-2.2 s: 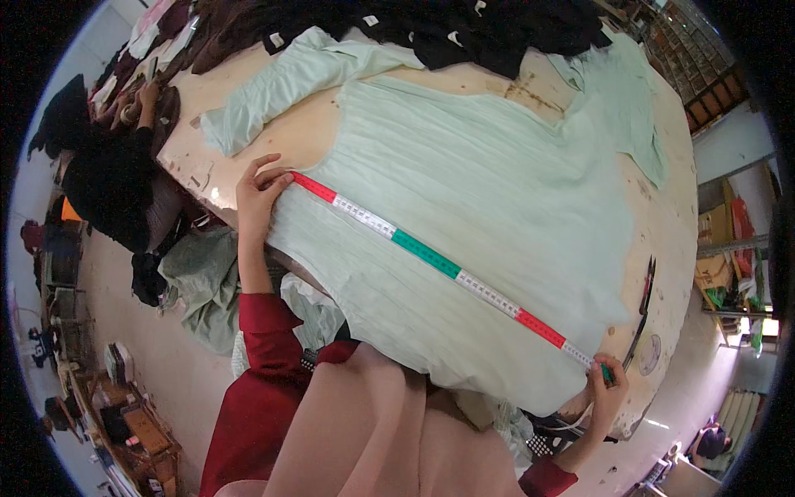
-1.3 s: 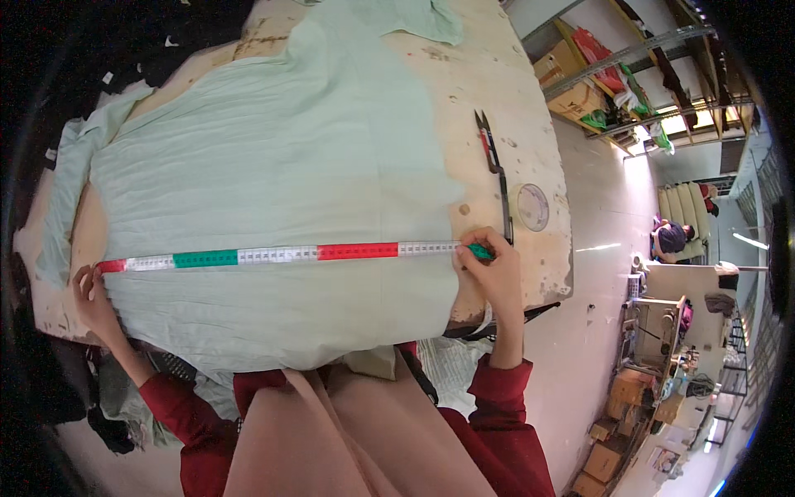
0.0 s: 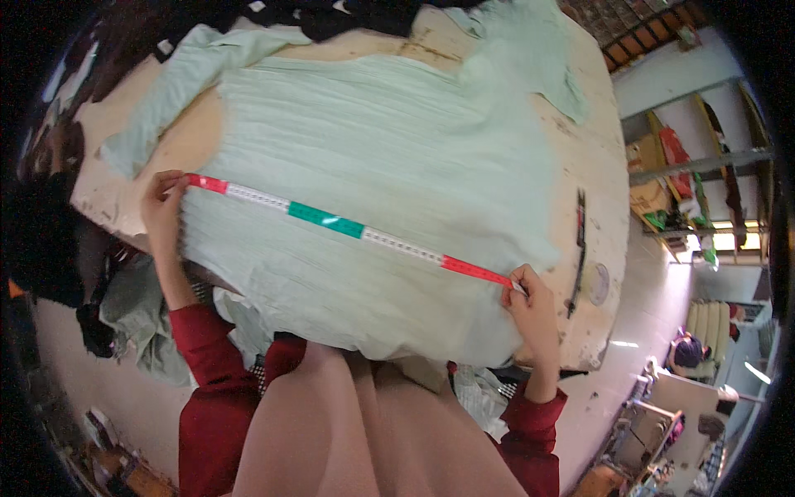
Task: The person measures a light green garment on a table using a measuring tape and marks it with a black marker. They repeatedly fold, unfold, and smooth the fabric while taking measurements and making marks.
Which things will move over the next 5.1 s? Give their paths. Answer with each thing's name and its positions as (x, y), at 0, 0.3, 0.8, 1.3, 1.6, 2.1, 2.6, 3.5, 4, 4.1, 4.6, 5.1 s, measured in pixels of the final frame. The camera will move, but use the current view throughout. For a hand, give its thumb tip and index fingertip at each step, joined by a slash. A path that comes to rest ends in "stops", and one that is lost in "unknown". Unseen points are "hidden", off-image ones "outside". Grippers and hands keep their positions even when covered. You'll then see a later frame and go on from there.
multicolored measuring tape: (360, 231) (373, 243) (378, 242) (376, 241) (378, 239) (372, 245) (372, 246) (374, 245) (362, 235) (362, 236) (361, 235) (281, 327)
left hand: (183, 179)/(179, 175) (175, 183)/(173, 179) (168, 180)/(168, 176) (167, 181)/(167, 176) (171, 180)/(170, 173) (166, 181)/(164, 174) (163, 181)/(162, 174) (166, 180)/(163, 171) (178, 177)/(170, 165) (182, 179)/(176, 167) (183, 180)/(179, 170) (98, 241)/(98, 227)
right hand: (500, 289)/(502, 284) (527, 307)/(524, 291) (534, 296)/(538, 294) (532, 296)/(536, 294) (534, 297)/(537, 295) (526, 300)/(529, 297) (528, 296)/(525, 289) (531, 295)/(533, 284) (535, 301)/(538, 289) (537, 298)/(540, 289) (539, 295)/(542, 289) (560, 339)/(557, 326)

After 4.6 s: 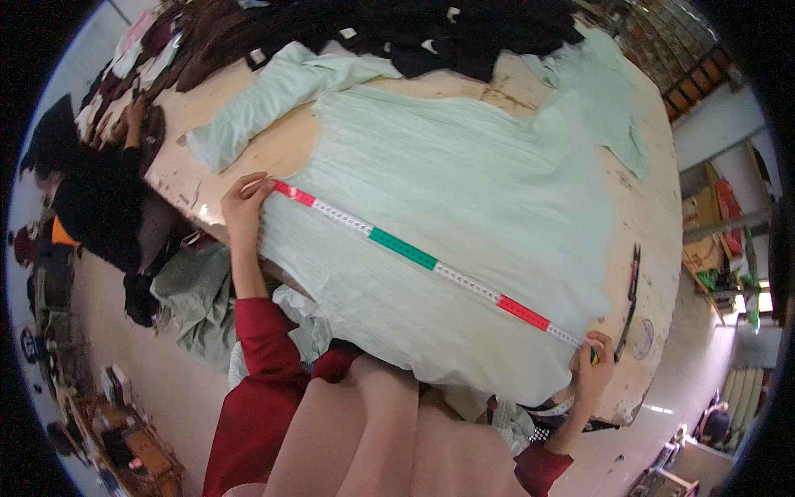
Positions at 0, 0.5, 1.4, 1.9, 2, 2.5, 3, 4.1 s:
multicolored measuring tape: (435, 265) (336, 339) (494, 389) stops
roll of masking tape: (641, 338) (641, 338) (507, 339) (502, 301) (499, 317) (522, 348) (539, 338) (634, 371)
left hand: (269, 184)/(265, 174) (170, 219)/(172, 207) (507, 365)/(522, 352) (502, 355)/(526, 336) (505, 362)/(527, 347) (528, 382)/(542, 390) (559, 374)/(564, 357) (503, 368)/(530, 328)
right hand: (586, 345)/(589, 338) (599, 387)/(598, 375) (557, 342)/(556, 321) (518, 391)/(528, 392) (515, 400)/(531, 399) (589, 363)/(591, 378) (597, 404)/(598, 415) (628, 374)/(662, 378)

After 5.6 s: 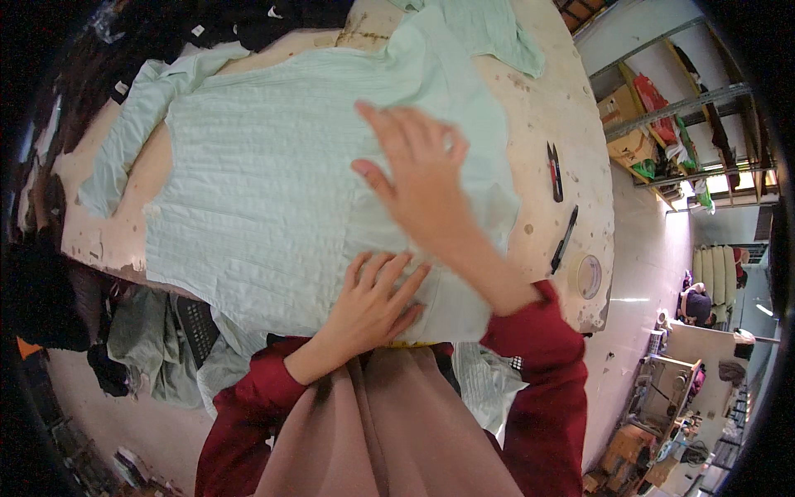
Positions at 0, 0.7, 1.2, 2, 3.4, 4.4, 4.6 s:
light green pleated garment: (329, 193) (329, 193) (352, 183) (387, 167) (365, 142) stops
black marker pen: (564, 240) (564, 240) (575, 242) (599, 246) (466, 213) stops
left hand: (412, 304)/(418, 267) (367, 296)/(376, 278) (308, 174)/(306, 134) (410, 200)/(410, 145) unknown
right hand: (355, 165)/(365, 105) (370, 183)/(376, 156) (580, 227)/(592, 216) (599, 198)/(595, 177) (409, 214)/(429, 225) (414, 210)/(431, 222) (418, 210)/(433, 223)

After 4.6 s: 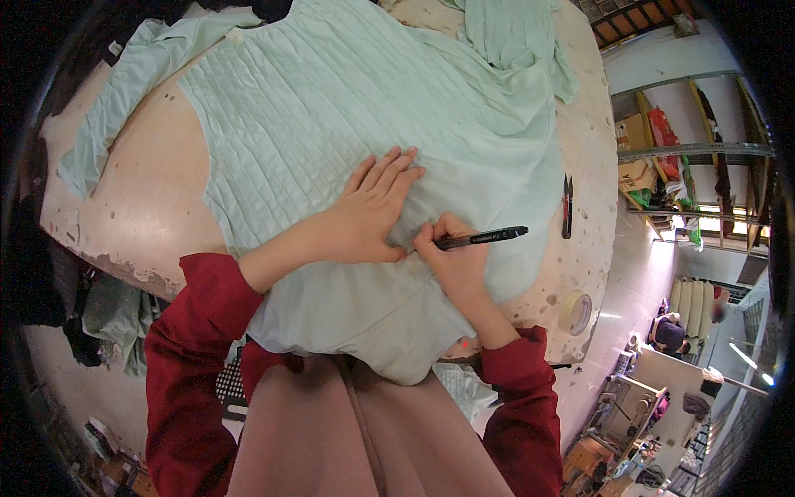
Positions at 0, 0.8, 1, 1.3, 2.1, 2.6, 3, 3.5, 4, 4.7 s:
black marker pen: (478, 239) (483, 232) (482, 233) (492, 227) (483, 223) (488, 218) (492, 220) (492, 217) (492, 217) (497, 212)
right hand: (421, 228)/(435, 244) (428, 221)/(440, 240) (429, 221)/(442, 240) (432, 219)/(444, 237) (431, 215)/(447, 230) (435, 213)/(450, 229) (435, 210)/(450, 228) (437, 211)/(454, 229) (438, 210)/(452, 227) (445, 204)/(455, 226)

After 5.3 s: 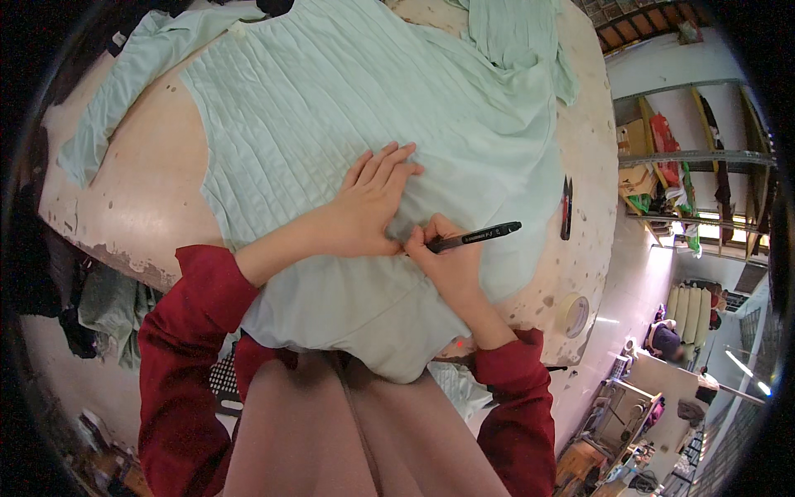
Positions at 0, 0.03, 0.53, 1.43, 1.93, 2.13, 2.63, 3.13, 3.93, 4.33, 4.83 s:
black marker pen: (472, 237) (472, 236) (478, 229) (474, 229) (480, 229) (481, 222) (483, 225) (481, 220) (492, 216) stops
right hand: (410, 229)/(428, 244) (409, 229)/(428, 244) (419, 226)/(434, 240) (421, 224)/(439, 241) (425, 221)/(442, 239) (423, 220)/(440, 238) (422, 218)/(440, 236) (425, 216)/(442, 235) (434, 210)/(447, 227) stops

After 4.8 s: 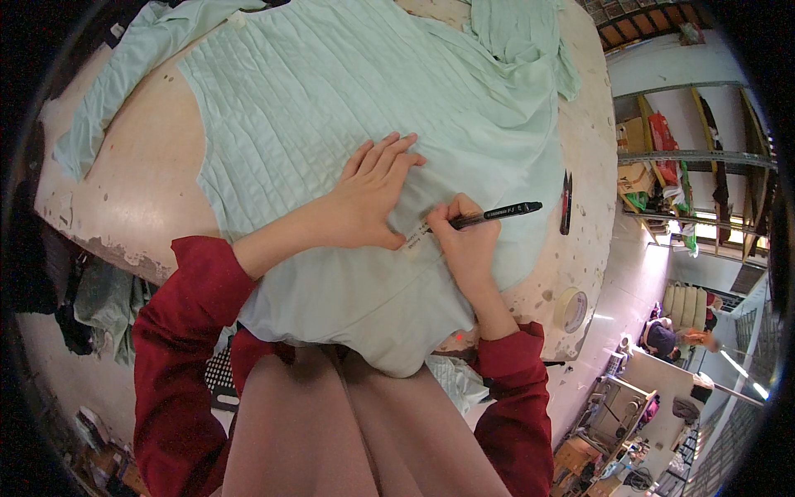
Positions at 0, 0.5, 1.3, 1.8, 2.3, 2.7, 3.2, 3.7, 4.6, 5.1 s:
light green pleated garment: (375, 140) (375, 140) (375, 140) (375, 140) (375, 140) (382, 139) (388, 114) (388, 149) (373, 138) (445, 23)
black marker pen: (491, 215) (491, 214) (499, 209) (500, 212) (590, 206) (616, 236) (590, 229) (599, 242) (599, 242) hidden
right hand: (434, 207)/(451, 227) (434, 205)/(447, 223) (440, 202)/(454, 221) (445, 200)/(458, 221) (594, 196)/(596, 185) (637, 238)/(620, 234) (555, 212)/(554, 214) (436, 361)/(412, 332) (512, 101)/(532, 102) (628, 60)/(620, 54)

